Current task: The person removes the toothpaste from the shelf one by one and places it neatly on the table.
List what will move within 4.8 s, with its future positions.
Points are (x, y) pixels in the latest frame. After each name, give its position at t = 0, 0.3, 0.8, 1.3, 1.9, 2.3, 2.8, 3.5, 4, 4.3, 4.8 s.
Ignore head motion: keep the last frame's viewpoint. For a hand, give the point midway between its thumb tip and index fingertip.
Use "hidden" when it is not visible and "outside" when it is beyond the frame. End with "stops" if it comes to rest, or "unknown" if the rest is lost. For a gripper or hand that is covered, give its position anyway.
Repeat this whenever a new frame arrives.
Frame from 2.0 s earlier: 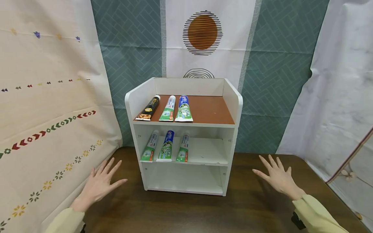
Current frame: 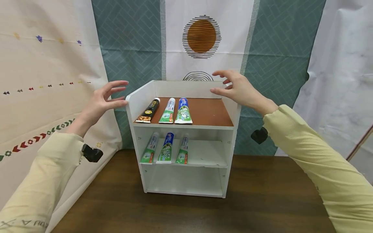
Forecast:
blue and green toothpaste tube: (183, 111) (183, 111) (183, 111) (182, 111) (186, 109) (195, 97) (215, 88) (249, 91) (264, 118) (262, 141) (261, 168)
left hand: (125, 93) (130, 95) (133, 99) stops
right hand: (211, 83) (195, 93) (182, 109) (177, 111) (182, 107) (192, 95) (212, 86) (249, 90) (264, 119) (261, 142) (259, 170)

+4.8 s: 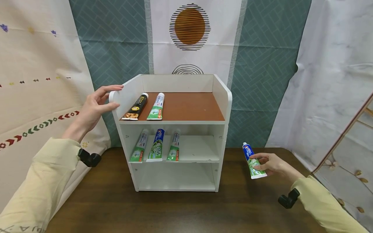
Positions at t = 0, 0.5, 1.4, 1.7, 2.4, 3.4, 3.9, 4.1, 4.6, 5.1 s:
blue and green toothpaste tube: (253, 161) (250, 172) (249, 177) stops
right hand: (251, 163) (249, 175) (248, 181) (249, 182) (249, 151) (224, 76) (192, 78) (181, 86) (163, 99) (152, 107)

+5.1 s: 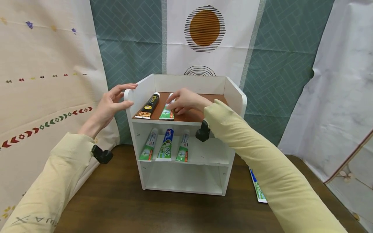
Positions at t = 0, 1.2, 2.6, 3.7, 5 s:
white and green toothpaste tube: (168, 108) (180, 99) (257, 87) (269, 145) (274, 182)
right hand: (164, 106) (178, 98) (256, 87) (266, 148) (272, 186)

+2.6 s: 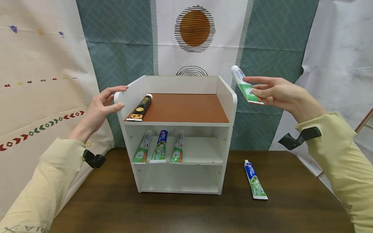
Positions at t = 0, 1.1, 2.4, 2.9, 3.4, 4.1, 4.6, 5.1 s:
white and green toothpaste tube: (245, 85) (261, 142) (268, 178) (265, 179) stops
right hand: (246, 86) (259, 145) (267, 182) (265, 184) (264, 184) (265, 171) (257, 141) (249, 104)

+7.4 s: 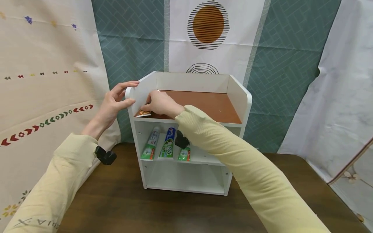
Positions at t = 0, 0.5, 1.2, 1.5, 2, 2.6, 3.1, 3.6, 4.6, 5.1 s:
black toothpaste tube: (147, 106) (150, 104) (170, 97) (184, 89) (212, 77) (258, 76) (275, 98) (278, 126) (286, 165) (289, 180)
right hand: (143, 109) (143, 105) (168, 99) (181, 92) (210, 79) (254, 79) (271, 102) (274, 133) unknown

